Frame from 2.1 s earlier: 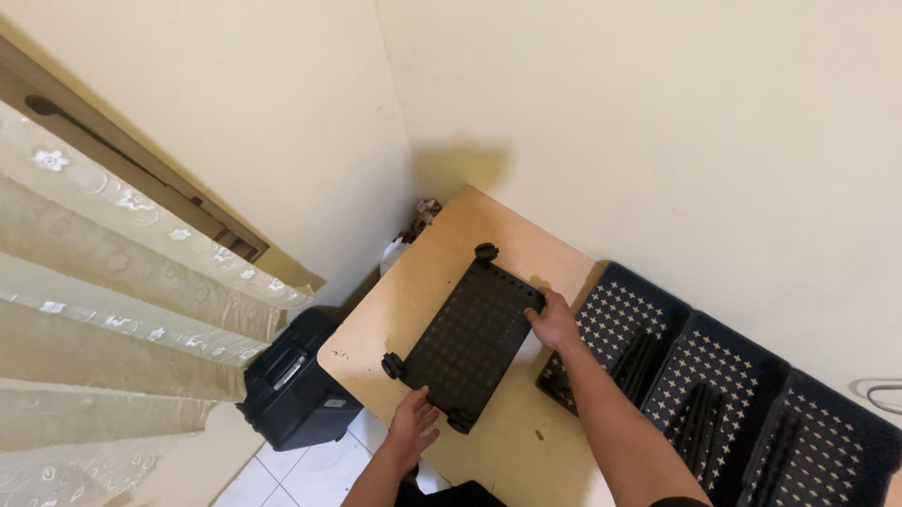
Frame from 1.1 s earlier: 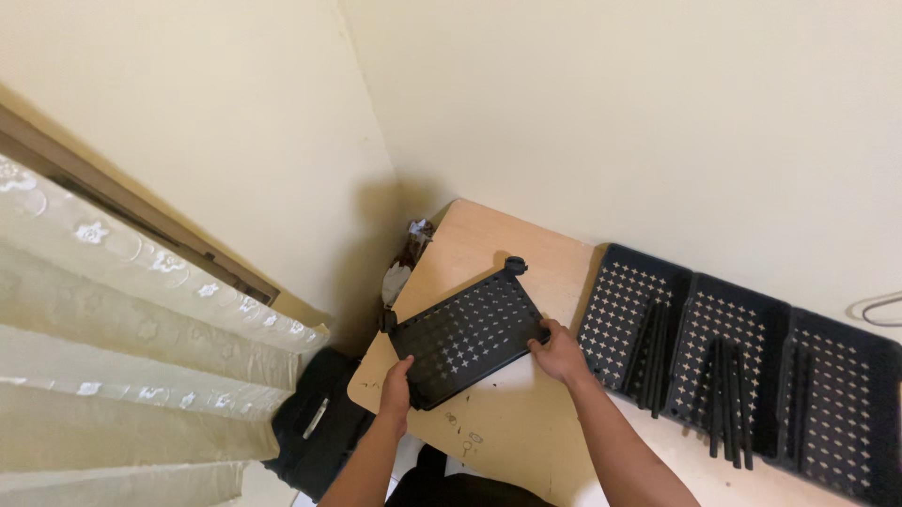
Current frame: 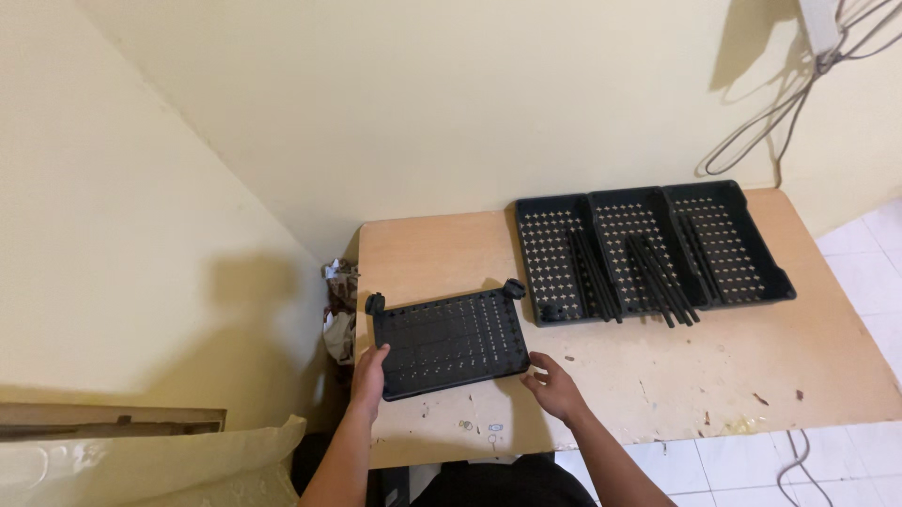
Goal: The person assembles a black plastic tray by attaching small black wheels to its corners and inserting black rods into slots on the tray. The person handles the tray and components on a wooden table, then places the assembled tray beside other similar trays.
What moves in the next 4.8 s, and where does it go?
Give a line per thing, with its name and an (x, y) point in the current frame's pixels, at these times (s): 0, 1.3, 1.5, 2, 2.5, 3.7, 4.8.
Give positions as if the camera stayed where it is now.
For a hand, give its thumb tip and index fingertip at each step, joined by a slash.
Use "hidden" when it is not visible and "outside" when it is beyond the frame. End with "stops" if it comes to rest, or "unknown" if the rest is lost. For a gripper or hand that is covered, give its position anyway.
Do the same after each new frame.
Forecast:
black perforated plastic tray with wheels: (450, 344) (464, 334) stops
small black caster wheel: (551, 311) (554, 305) (554, 307) (569, 305) (558, 344) (557, 344) (551, 354)
left hand: (384, 346)/(390, 350) (498, 399)/(487, 357) (504, 399)/(490, 354) (505, 403)/(489, 354) (504, 407)/(493, 355) (508, 406)/(495, 356) (504, 400)/(494, 351)
right hand: (524, 377)/(534, 354) (556, 314)/(551, 298) (554, 318)/(550, 300) (572, 302)/(567, 294) (564, 331)/(557, 333) (550, 348)/(549, 340) (545, 367)/(539, 350)

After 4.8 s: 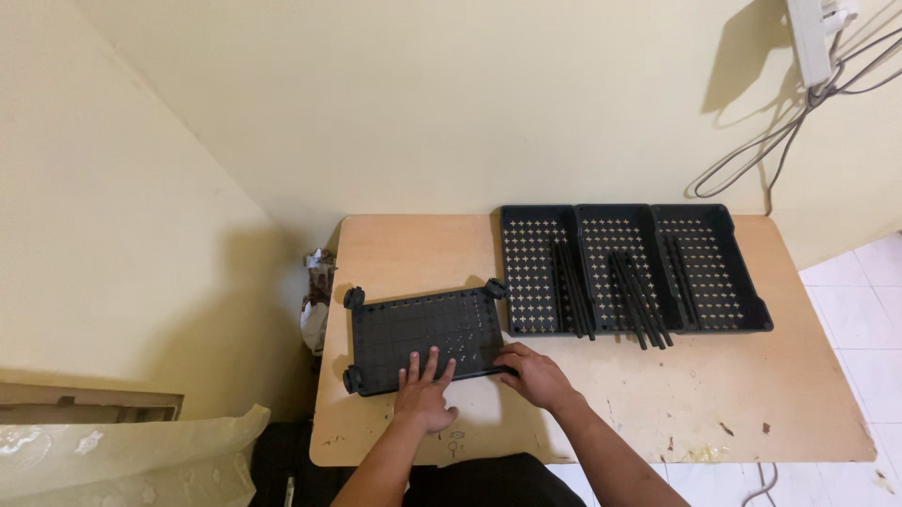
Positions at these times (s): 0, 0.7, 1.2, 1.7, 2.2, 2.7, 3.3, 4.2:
right hand: (500, 379)/(496, 362) (496, 371)/(492, 342) (517, 370)/(501, 335) (507, 376)/(502, 348) (515, 383)/(495, 352) (495, 370)/(486, 348) (516, 372)/(507, 346) (501, 375)/(493, 353)

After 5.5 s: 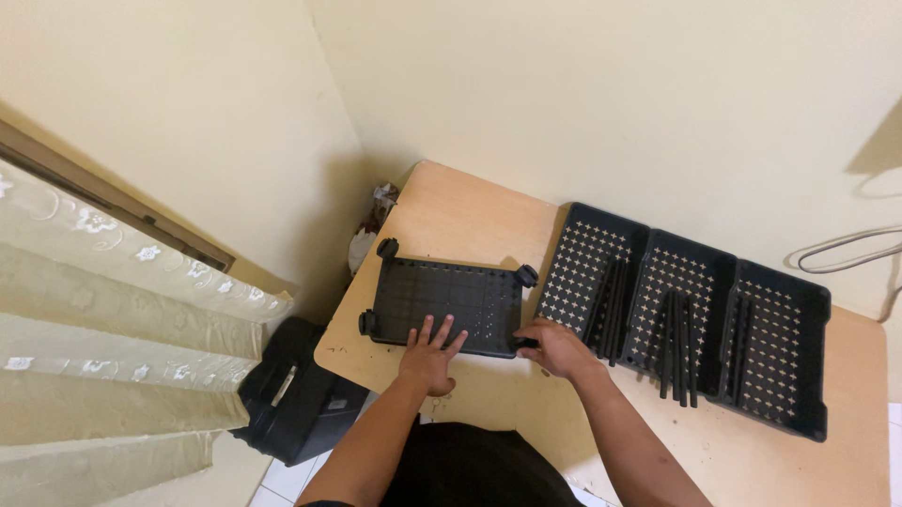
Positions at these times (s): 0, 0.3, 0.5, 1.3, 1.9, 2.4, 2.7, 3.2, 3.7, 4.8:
small black caster wheel: (524, 342) (525, 348) (521, 351) (512, 344) (515, 343) (515, 345) (525, 349) (521, 360) (520, 365) (523, 354)
right hand: (521, 356)/(520, 336) (531, 361)/(520, 333) (522, 370)/(512, 334) (502, 356)/(506, 332) (514, 352)/(511, 328) (528, 357)/(513, 333) (524, 359)/(519, 332) (524, 358)/(516, 344) stops

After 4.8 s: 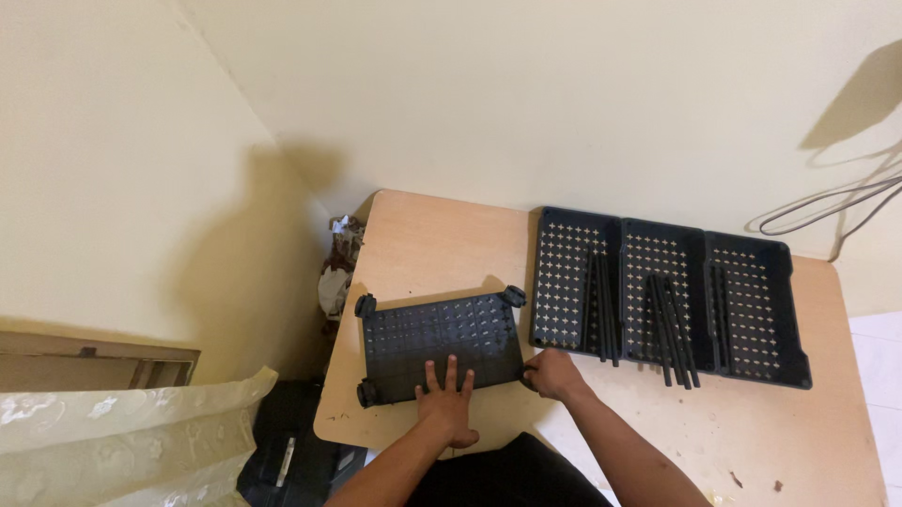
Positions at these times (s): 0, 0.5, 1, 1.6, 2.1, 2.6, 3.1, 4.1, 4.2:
black perforated plastic tray with wheels: (441, 346) (443, 353) (444, 354) (441, 344) (439, 342) (442, 335) (441, 330) (442, 308) (444, 309)
small black caster wheel: (528, 376) (531, 381) (537, 379) (538, 355) (524, 308) (528, 290) (522, 315) (511, 359) (511, 359)
left hand: (475, 439)/(470, 370) (460, 408)/(454, 368) (371, 414)/(357, 399) (371, 418)/(356, 381) (358, 391)/(345, 347) (357, 371)/(343, 328) (362, 338)/(356, 303) (390, 330)/(357, 303) (399, 336)/(370, 307)
right hand: (527, 374)/(527, 368) (532, 378)/(528, 374) (540, 403)/(533, 375) (528, 395)/(532, 364) (530, 374)/(535, 345) (540, 352)/(541, 323) (538, 322)/(534, 295) (568, 317)/(575, 317) (578, 322)/(589, 321)

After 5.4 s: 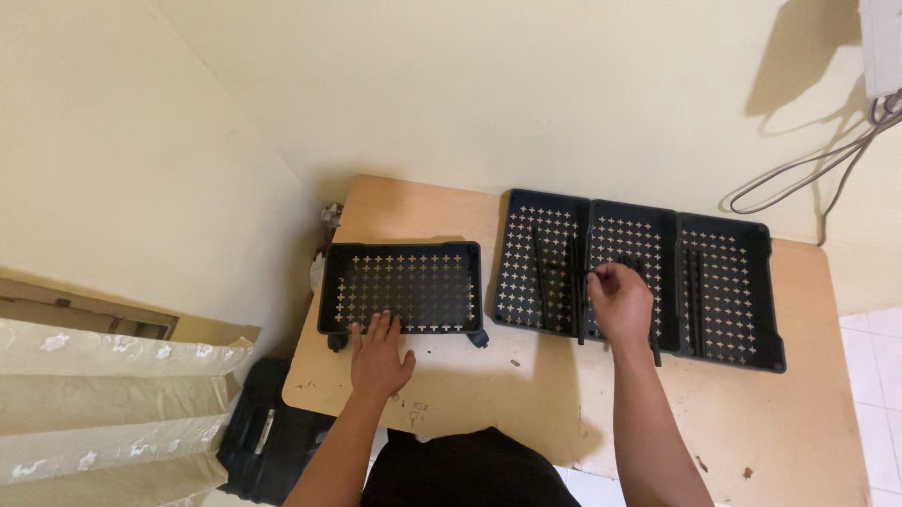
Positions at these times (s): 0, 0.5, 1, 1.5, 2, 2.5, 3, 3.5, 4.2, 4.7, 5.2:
black rod: (589, 286) (500, 315) (484, 321) (477, 324) (473, 328) (472, 326) (476, 325) stops
right hand: (592, 277)/(600, 271) (522, 303)/(525, 291) (499, 312)/(504, 297) (484, 322)/(484, 307) (475, 331)/(476, 310) (473, 332)/(474, 307) (474, 324)/(479, 308) (479, 324)/(477, 304) (482, 327)/(480, 307) (475, 329)/(473, 306) (472, 329)/(477, 307)

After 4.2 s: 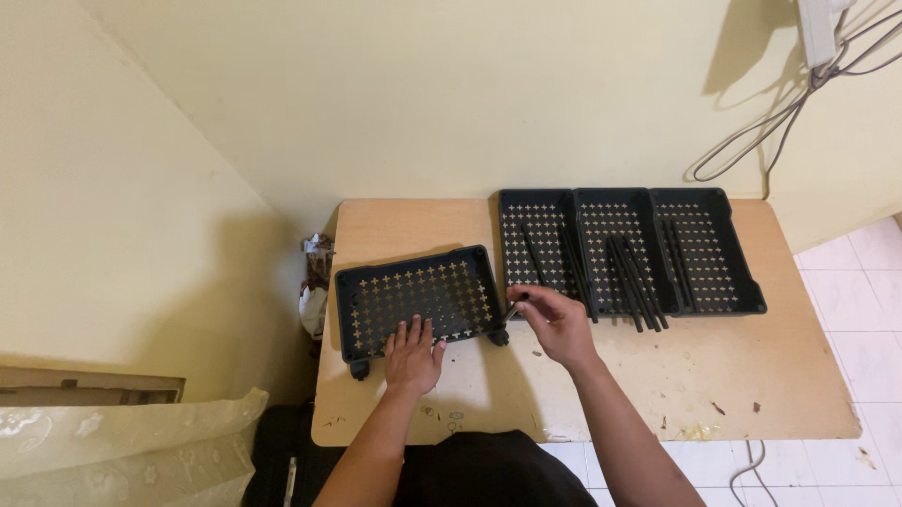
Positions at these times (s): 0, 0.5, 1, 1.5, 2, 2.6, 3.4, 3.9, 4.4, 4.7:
right hand: (521, 308)/(515, 290) (513, 312)/(506, 291) (509, 313)/(508, 292) (516, 314)/(519, 312) (512, 308)/(507, 290) (514, 313)/(507, 296) (512, 314)/(511, 305) (510, 320)/(509, 290) (503, 314)/(512, 314) (512, 318)/(506, 296)

